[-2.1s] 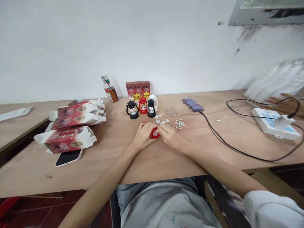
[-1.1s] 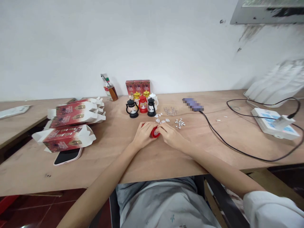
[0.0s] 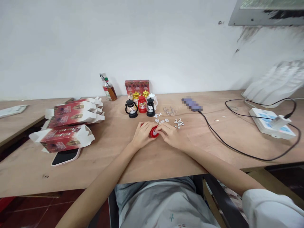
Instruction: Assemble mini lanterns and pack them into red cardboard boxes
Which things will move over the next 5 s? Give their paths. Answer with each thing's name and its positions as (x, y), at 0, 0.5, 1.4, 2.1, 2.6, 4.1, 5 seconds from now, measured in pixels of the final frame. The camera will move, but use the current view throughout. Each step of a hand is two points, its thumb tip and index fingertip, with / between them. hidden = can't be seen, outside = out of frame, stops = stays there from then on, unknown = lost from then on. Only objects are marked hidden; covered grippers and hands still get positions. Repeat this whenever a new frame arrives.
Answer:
red mini lantern: (152, 131) (152, 131) (150, 130) (150, 130) (140, 119) (140, 121) (151, 129)
left hand: (157, 134)/(158, 126) (157, 135)/(158, 124) (156, 133)/(158, 123) (157, 134)/(155, 123) (146, 122)/(139, 113) (145, 124)/(140, 115) (155, 132)/(154, 122)
right hand: (158, 131)/(156, 133) (156, 130)/(158, 127) (159, 131)/(158, 129) (156, 134)/(156, 132) (167, 120)/(166, 120) (162, 113)/(162, 114) (156, 134)/(151, 132)

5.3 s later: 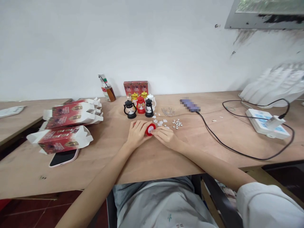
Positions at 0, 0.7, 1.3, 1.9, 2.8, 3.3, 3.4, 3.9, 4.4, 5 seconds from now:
red mini lantern: (149, 129) (149, 130) (150, 130) (150, 130) (147, 130) (146, 122) (149, 121) (153, 125) (153, 126) (150, 126)
left hand: (154, 133)/(152, 123) (154, 133)/(152, 123) (155, 133)/(153, 124) (155, 133)/(153, 123) (154, 132)/(155, 124) (149, 130)/(156, 124) (150, 132)/(158, 128) (144, 131)/(151, 118) (154, 134)/(149, 123) (152, 133)/(148, 127)
right hand: (154, 135)/(149, 135) (155, 134)/(151, 134) (154, 135)/(151, 136) (155, 133)/(152, 135) (155, 133)/(153, 137) (157, 126)/(158, 124) (157, 124)/(157, 121) (154, 130)/(156, 121) (166, 122)/(161, 115) (169, 112)/(169, 112)

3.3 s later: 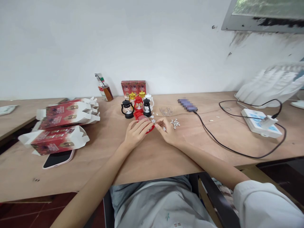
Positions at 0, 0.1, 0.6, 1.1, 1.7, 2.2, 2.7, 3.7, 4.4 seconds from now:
red mini lantern: (143, 122) (147, 121) (151, 125) (151, 126) (148, 126) (147, 123) (146, 123) (147, 123) (149, 124)
small metal hanging ring: hidden hidden hidden hidden hidden hidden (174, 115) (167, 116) (166, 117)
left hand: (147, 129)/(153, 124) (148, 132)/(156, 128) (142, 131)/(149, 118) (151, 134)/(147, 123) (150, 133)/(146, 127) (147, 129)/(145, 123) (141, 122)/(140, 123) (141, 121)/(141, 123) (143, 122)/(142, 123)
right hand: (155, 125)/(156, 124) (155, 124)/(155, 121) (152, 130)/(154, 121) (164, 122)/(159, 115) (167, 111)/(167, 112) (170, 109)/(171, 112) (175, 107)/(175, 114) (168, 115)/(169, 118) (168, 116)/(169, 118)

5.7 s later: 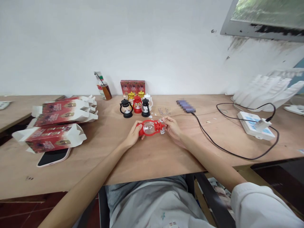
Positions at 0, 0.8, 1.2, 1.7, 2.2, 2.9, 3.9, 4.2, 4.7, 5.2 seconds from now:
red cardboard box: (50, 139) (50, 139) (50, 139) (47, 139) (67, 139) (124, 133) (127, 132) (131, 133) (131, 133) (133, 132)
left hand: (143, 124)/(143, 126) (152, 135)/(148, 128) (152, 138)/(147, 128) (77, 142)/(75, 127) (91, 140)/(82, 124) (132, 142)/(140, 128) (132, 145)/(133, 131) (135, 146)/(136, 132) (134, 145)/(137, 131) (142, 140)/(141, 122)
right hand: (162, 119)/(163, 122) (168, 116)/(167, 118) (153, 134)/(152, 134) (152, 141)/(148, 142) (149, 144)/(143, 142) (147, 135)/(143, 129) (142, 137)/(139, 135) (139, 142)/(143, 137) (135, 147)/(142, 138) (147, 132)/(144, 129)

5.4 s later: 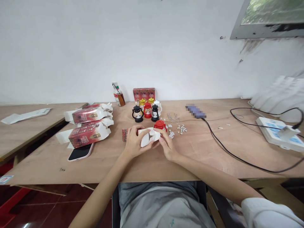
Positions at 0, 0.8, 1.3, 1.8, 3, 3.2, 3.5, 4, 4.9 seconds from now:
red mini lantern: (160, 127) (160, 127) (160, 127) (160, 127) (160, 130) (167, 122) (150, 116) (149, 121) hidden
red cardboard box: (144, 135) (143, 138) (144, 138) (144, 140) (144, 129) (145, 129) (150, 136) (151, 135) (154, 138)
left hand: (152, 140)/(150, 130) (153, 146)/(148, 132) (155, 147)/(150, 133) (156, 150)/(151, 137) (148, 134)/(137, 119) (150, 135)/(136, 117) (154, 137)/(142, 121) (153, 137)/(141, 122) (154, 142)/(154, 125)
right hand: (159, 137)/(153, 129) (154, 138)/(156, 137) (154, 138)/(156, 138) (152, 142)/(152, 132) (156, 135)/(162, 117) (165, 123)/(178, 108) (153, 110)/(161, 92) (147, 125)/(149, 113) (153, 124)/(151, 113)

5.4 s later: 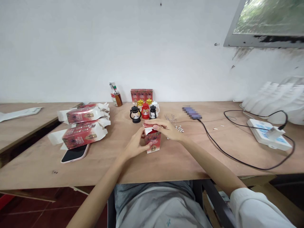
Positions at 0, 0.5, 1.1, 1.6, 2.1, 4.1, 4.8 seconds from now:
red cardboard box: (152, 140) (152, 139) (161, 117) (164, 93) (156, 97) stops
left hand: (152, 143)/(151, 128) (152, 142)/(145, 120) (151, 142)/(143, 122) (155, 154)/(159, 148) (155, 154)/(159, 149) (156, 154)/(159, 149) (155, 129)/(155, 128)
right hand: (153, 127)/(144, 124) (155, 128)/(144, 126) (164, 118)/(162, 94) (165, 94)/(166, 86) (156, 101)/(162, 95) (159, 99)/(162, 97) (150, 117)/(151, 111)

